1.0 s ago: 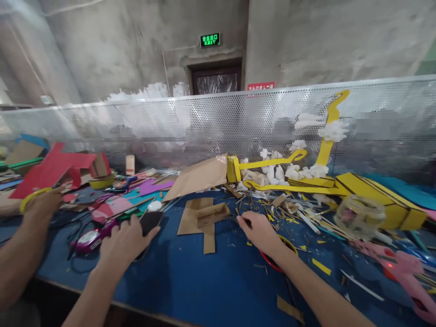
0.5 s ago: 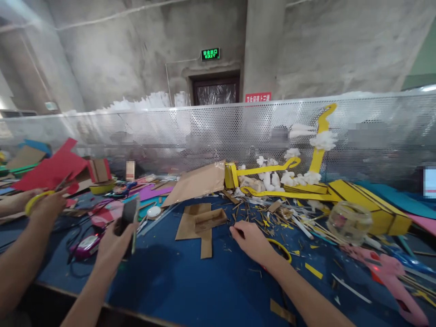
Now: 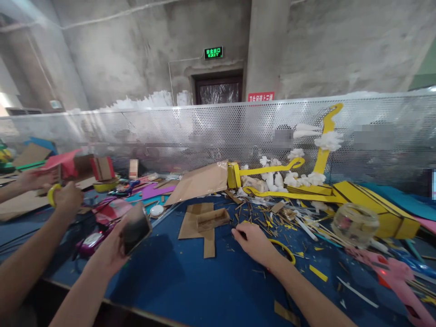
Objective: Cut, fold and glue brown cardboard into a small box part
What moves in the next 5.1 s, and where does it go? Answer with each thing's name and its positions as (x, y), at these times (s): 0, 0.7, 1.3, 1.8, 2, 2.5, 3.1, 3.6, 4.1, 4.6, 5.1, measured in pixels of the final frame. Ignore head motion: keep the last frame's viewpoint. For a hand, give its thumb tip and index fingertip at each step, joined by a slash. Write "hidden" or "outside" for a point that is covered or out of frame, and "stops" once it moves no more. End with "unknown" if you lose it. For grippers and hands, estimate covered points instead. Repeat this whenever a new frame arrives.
small brown cardboard box: (213, 219) (213, 219) (213, 219) (213, 219) (213, 219) (218, 216) (225, 221) (221, 228) (229, 222) (229, 224) (228, 226)
black smartphone: (143, 225) (159, 226) (149, 227) (152, 231) stops
right hand: (233, 228)/(239, 242) (233, 230)/(239, 243) (233, 230)/(239, 243) (233, 231)/(239, 243) (232, 231)/(238, 243) (233, 229)/(236, 239) (227, 229)/(228, 216) (237, 227)/(237, 211) (237, 226)/(238, 223) (243, 225)/(243, 231) (245, 219)/(245, 227)

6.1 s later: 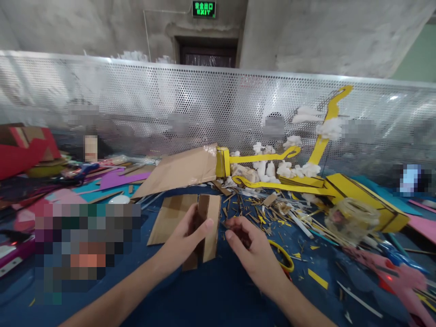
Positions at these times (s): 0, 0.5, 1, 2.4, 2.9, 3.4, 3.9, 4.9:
small brown cardboard box: (207, 227) (214, 236) (203, 222) (222, 222) (211, 230) stops
left hand: (212, 217)/(212, 205) (226, 245)/(224, 222) (208, 210)/(208, 202) (219, 238)/(221, 216) (210, 231)/(212, 231) (207, 234)/(210, 235) (208, 233)/(213, 231) (210, 230)/(211, 232)
right hand: (228, 231)/(226, 227) (229, 230)/(230, 244) (227, 234)/(227, 245) (230, 227)/(225, 228) (216, 250)/(214, 238) (217, 250)/(216, 245) stops

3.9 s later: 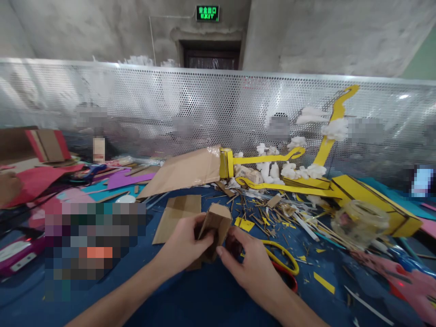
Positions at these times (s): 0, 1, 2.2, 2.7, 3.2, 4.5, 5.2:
left hand: (211, 233)/(217, 232) (213, 230)/(214, 232) (213, 231)/(216, 230) (213, 231)/(218, 229) (213, 231)/(219, 227) (229, 249)/(229, 213) (221, 233)/(219, 221)
right hand: (221, 248)/(219, 243) (220, 248)/(219, 243) (221, 249)/(219, 246) (221, 248)/(218, 245) (221, 249)/(218, 247) (241, 225)/(242, 206) (243, 221)/(238, 212)

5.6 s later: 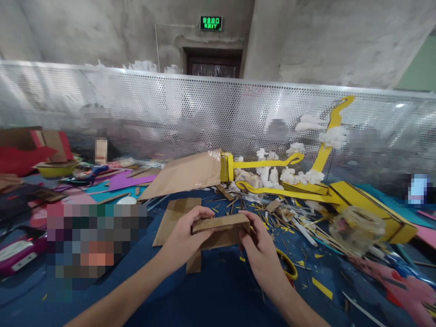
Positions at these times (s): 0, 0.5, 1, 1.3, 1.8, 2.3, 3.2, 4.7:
small brown cardboard box: (221, 231) (208, 227) (204, 221) (216, 255) (218, 262) (212, 242) (204, 229) (207, 235)
scissors with red and yellow handles: (286, 266) (286, 266) (257, 250) (257, 247) (223, 222) (236, 215) (260, 224) (227, 242)
left hand: (215, 227)/(215, 218) (214, 220)/(210, 215) (211, 216)/(206, 212) (225, 245)/(227, 235) (227, 265)/(231, 245) (218, 227)/(215, 224) (213, 218)/(213, 214) (214, 232)/(213, 223)
right hand: (242, 227)/(238, 214) (217, 253)/(217, 225) (272, 270)/(261, 254) (270, 262)/(264, 256) (227, 230)/(228, 241) (242, 224)/(240, 226) (248, 229)/(252, 209) (233, 274)/(227, 251)

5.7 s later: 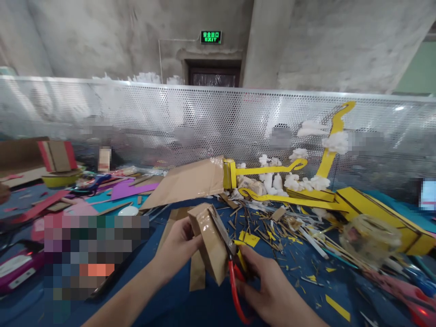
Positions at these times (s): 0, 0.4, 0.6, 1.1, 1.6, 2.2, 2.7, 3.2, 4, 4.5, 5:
small brown cardboard box: (210, 243) (208, 244) (209, 244) (207, 243) (212, 252) (210, 251) (210, 252) (209, 251) (212, 255) stops
left hand: (217, 237)/(215, 230) (214, 235)/(212, 228) (214, 234)/(212, 226) (211, 229)/(208, 228) (217, 237)/(213, 227) (218, 240)/(217, 235) (214, 244)/(215, 235) (216, 241)/(214, 239) (215, 246)/(218, 237) (217, 248)/(223, 237) (217, 248)/(226, 238)
right hand: (235, 281)/(233, 275) (235, 281)/(235, 278) (237, 279)/(237, 278) (246, 272)/(242, 272) (234, 279)/(240, 269) (236, 276)/(230, 249) (235, 279)/(228, 255) (238, 274)/(230, 254) (236, 273)/(242, 264) (236, 280)/(236, 256) (241, 274)/(236, 247)

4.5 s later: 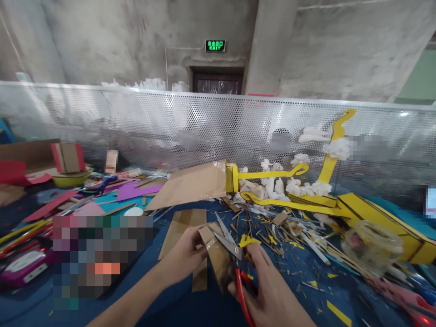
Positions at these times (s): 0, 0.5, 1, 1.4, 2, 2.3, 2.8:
small brown cardboard box: (215, 256) (215, 256) (217, 257) (214, 249) (209, 240) (208, 240) (200, 229)
scissors with red and yellow handles: (238, 254) (236, 252) (239, 251) (254, 244) (236, 248) (235, 251) (240, 247)
left hand: (220, 249)/(226, 238) (219, 249)/(228, 240) (222, 250)/(228, 239) (222, 236)/(220, 232) (215, 229)/(213, 223) (214, 230)/(213, 219) (208, 220)/(204, 210)
right hand: (238, 281)/(238, 258) (243, 276)/(238, 249) (243, 266)/(236, 262) (247, 255)/(241, 255) (241, 270)/(240, 246) (239, 275)/(236, 250) (241, 267)/(241, 249)

